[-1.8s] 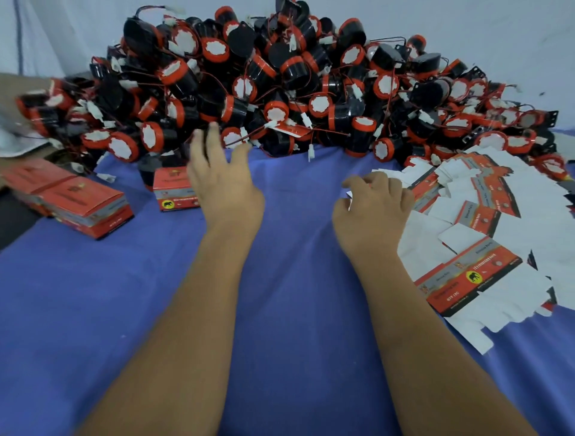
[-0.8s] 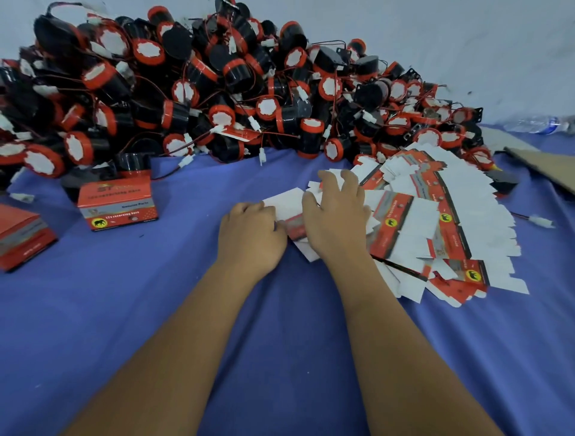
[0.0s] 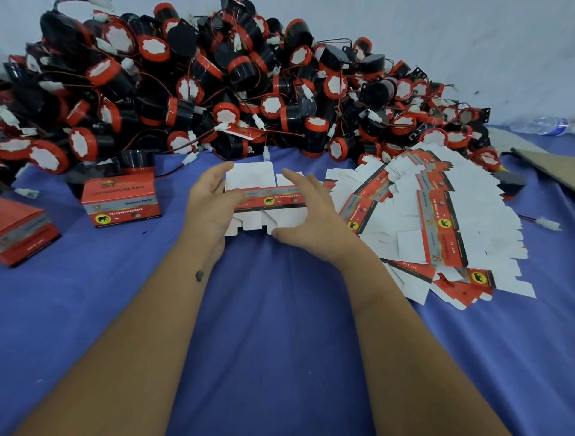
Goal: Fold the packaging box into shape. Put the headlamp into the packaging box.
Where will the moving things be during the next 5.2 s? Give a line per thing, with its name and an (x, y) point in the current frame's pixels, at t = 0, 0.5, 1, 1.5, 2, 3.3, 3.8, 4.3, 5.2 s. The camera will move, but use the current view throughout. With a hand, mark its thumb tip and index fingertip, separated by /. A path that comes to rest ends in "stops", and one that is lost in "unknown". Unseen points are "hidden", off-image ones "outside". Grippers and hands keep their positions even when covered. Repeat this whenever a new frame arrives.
red and white packaging box: (268, 199) (265, 192) (264, 184) (241, 195) (275, 176) (271, 197) (273, 193) (274, 177) (218, 159)
left hand: (244, 196)/(235, 165) (273, 194)/(239, 146) (245, 192)/(258, 147) (221, 186)/(228, 172) (263, 172)/(255, 148) (254, 179)/(263, 177) (259, 186)/(267, 159) (243, 167)/(239, 139) (215, 163)/(210, 166)
right hand: (273, 232)/(281, 172) (271, 196)/(277, 183) (248, 191)/(280, 149) (261, 220)/(251, 177) (283, 173)/(288, 153) (284, 186)/(273, 165) (284, 192)/(281, 173) (296, 173)/(283, 157) (304, 140)/(323, 119)

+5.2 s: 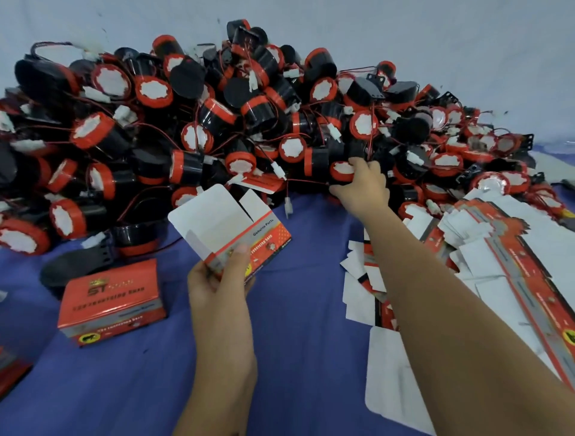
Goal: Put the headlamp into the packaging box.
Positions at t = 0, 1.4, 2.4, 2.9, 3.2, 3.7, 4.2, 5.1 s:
red and white packaging box: (238, 236) (300, 254) (292, 263) (290, 270) (293, 274) (298, 279) (294, 278) (299, 295)
black and red headlamp: (343, 174) (323, 273) (283, 269) (278, 273) (278, 276) (282, 282) (289, 283) hidden
left hand: (236, 246)/(228, 242) (320, 295)/(294, 245) (282, 274)/(263, 234) (268, 267)/(267, 230) (294, 274)/(279, 240) (296, 274)/(282, 245) (278, 267)/(286, 245) (281, 276)/(291, 255)
right hand: (331, 186)/(352, 160) (331, 281)/(327, 237) (337, 267)/(344, 280) (377, 246)/(364, 246) (332, 247)/(307, 256) (325, 270)/(335, 237) (308, 283)/(293, 265) (327, 281)/(318, 283)

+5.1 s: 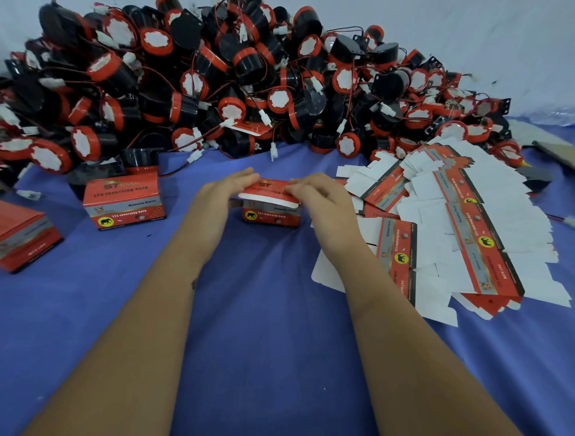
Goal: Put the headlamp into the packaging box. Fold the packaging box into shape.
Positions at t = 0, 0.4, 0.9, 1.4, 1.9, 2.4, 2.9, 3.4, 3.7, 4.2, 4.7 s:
red and white packaging box: (270, 202) (276, 196) (274, 199) (263, 198) (258, 201) (269, 200) (275, 197) (275, 197) (281, 195) (279, 195) outside
closed red packaging box: (124, 200) (124, 200) (124, 200) (124, 200) (124, 200) (124, 200) (124, 200) (124, 200) (124, 200) (124, 200) (84, 210)
left hand: (256, 184)/(266, 173) (264, 196)/(265, 171) (266, 182)/(263, 168) (267, 200)/(265, 168) (262, 213)/(266, 176) (259, 189)/(260, 178) (260, 201)/(257, 179) (259, 191)/(259, 177) (268, 211)/(259, 202) (273, 211)/(274, 185) (156, 209)/(159, 194)
right hand: (293, 191)/(286, 193) (289, 200)/(286, 185) (279, 192)/(282, 182) (276, 187)/(279, 175) (278, 184)/(278, 180) (285, 190)/(286, 186) (303, 196)/(289, 184) (299, 193)/(292, 182) (305, 201)/(294, 186) (292, 214)/(266, 188) (295, 196)/(283, 168)

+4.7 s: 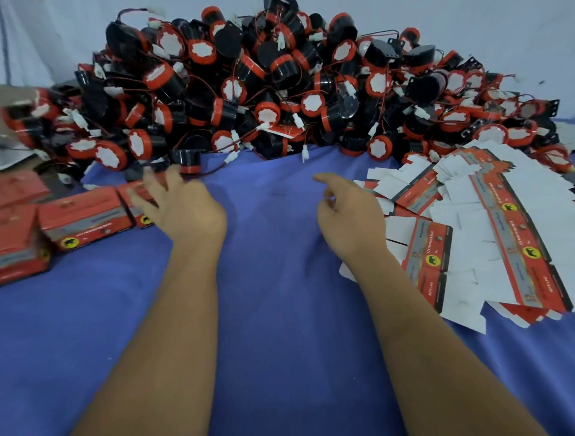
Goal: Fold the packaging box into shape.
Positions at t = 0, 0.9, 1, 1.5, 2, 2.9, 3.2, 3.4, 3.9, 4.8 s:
red and white packaging box: (427, 262) (336, 221) (324, 213) (335, 194) (326, 190) (288, 189) (296, 187) (286, 185) (311, 170) (316, 182)
left hand: (199, 204)/(201, 191) (288, 205)/(281, 188) (282, 199)/(284, 179) (316, 211)/(306, 162) (321, 199)/(308, 155) (282, 180)/(282, 156) (273, 180)/(284, 155) (251, 161)/(265, 137) (317, 191)/(285, 130) (303, 182)/(295, 157)
right hand: (327, 197)/(316, 169) (381, 181)/(380, 169) (363, 182)/(366, 170) (376, 180)/(381, 171) (379, 160)/(359, 164) (322, 208)/(304, 161) (306, 217)/(320, 154) (291, 219)/(296, 170) (311, 188)/(318, 157) (314, 185)/(325, 168)

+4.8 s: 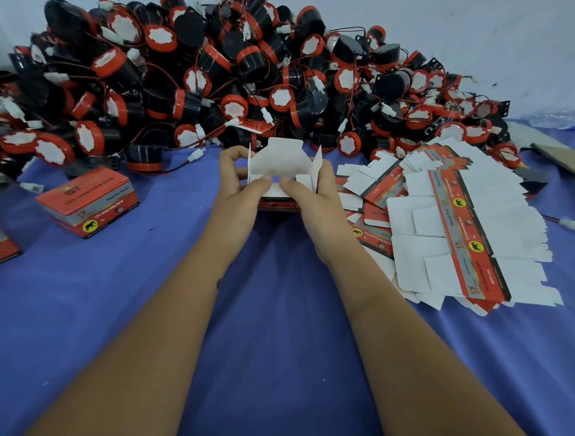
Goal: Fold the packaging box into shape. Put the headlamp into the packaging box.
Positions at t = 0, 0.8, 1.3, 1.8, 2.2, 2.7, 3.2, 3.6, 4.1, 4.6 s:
red and white packaging box: (281, 178) (279, 181) (276, 189) (281, 185) (277, 173) (277, 181) (150, 154) (153, 150) (243, 157) (273, 190)
black and red headlamp: (144, 158) (144, 158) (144, 158) (144, 158) (144, 158) (144, 158) (179, 157) (209, 156) (294, 168) (269, 171)
left hand: (270, 178)/(261, 152) (259, 166)/(265, 141) (254, 170)/(269, 169) (268, 177)/(272, 158) (261, 167)/(267, 157) (273, 166)/(281, 176) (174, 158)/(143, 166) (176, 158)/(148, 164) (261, 171)/(228, 152) (278, 202)/(263, 167)
right hand: (282, 182)/(293, 164) (303, 171)/(286, 164) (291, 180)/(282, 164) (288, 184)/(291, 166) (312, 164)/(290, 174) (302, 171)/(303, 149) (199, 150)/(197, 115) (245, 165)/(250, 177) (342, 161)/(330, 163) (312, 170)/(306, 151)

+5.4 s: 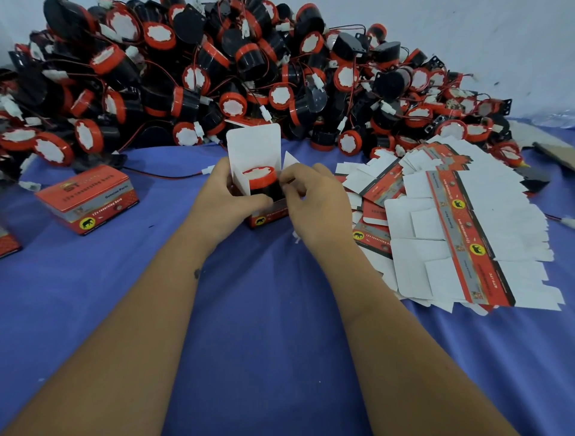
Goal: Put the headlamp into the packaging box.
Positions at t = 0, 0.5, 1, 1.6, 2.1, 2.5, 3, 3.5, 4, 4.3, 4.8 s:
red and white packaging box: (262, 184) (244, 172) (262, 178) (269, 187) (268, 184) (264, 176) (265, 180) (264, 195) (264, 190) (268, 193) (266, 196)
black and red headlamp: (261, 181) (233, 178) (250, 183) (260, 191) (257, 188) (249, 179) (253, 183) hidden hidden hidden hidden
left hand: (270, 202)/(257, 164) (245, 174)/(223, 150) (263, 180)/(251, 153) (278, 188)/(264, 158) (270, 187)/(259, 162) (267, 167)/(254, 153) (238, 164)/(257, 161) (249, 183)/(252, 174) (256, 198)/(256, 166) (257, 191)/(259, 165) (258, 185)/(264, 167)
right hand: (290, 179)/(280, 179) (282, 188)/(284, 172) (286, 170)/(279, 178) (291, 173)/(294, 170) (285, 179)/(287, 183) (273, 180)/(271, 181) (285, 178)/(278, 161) (288, 189)/(281, 158) (277, 196)/(276, 173) (278, 189)/(276, 174) (279, 184)/(276, 178)

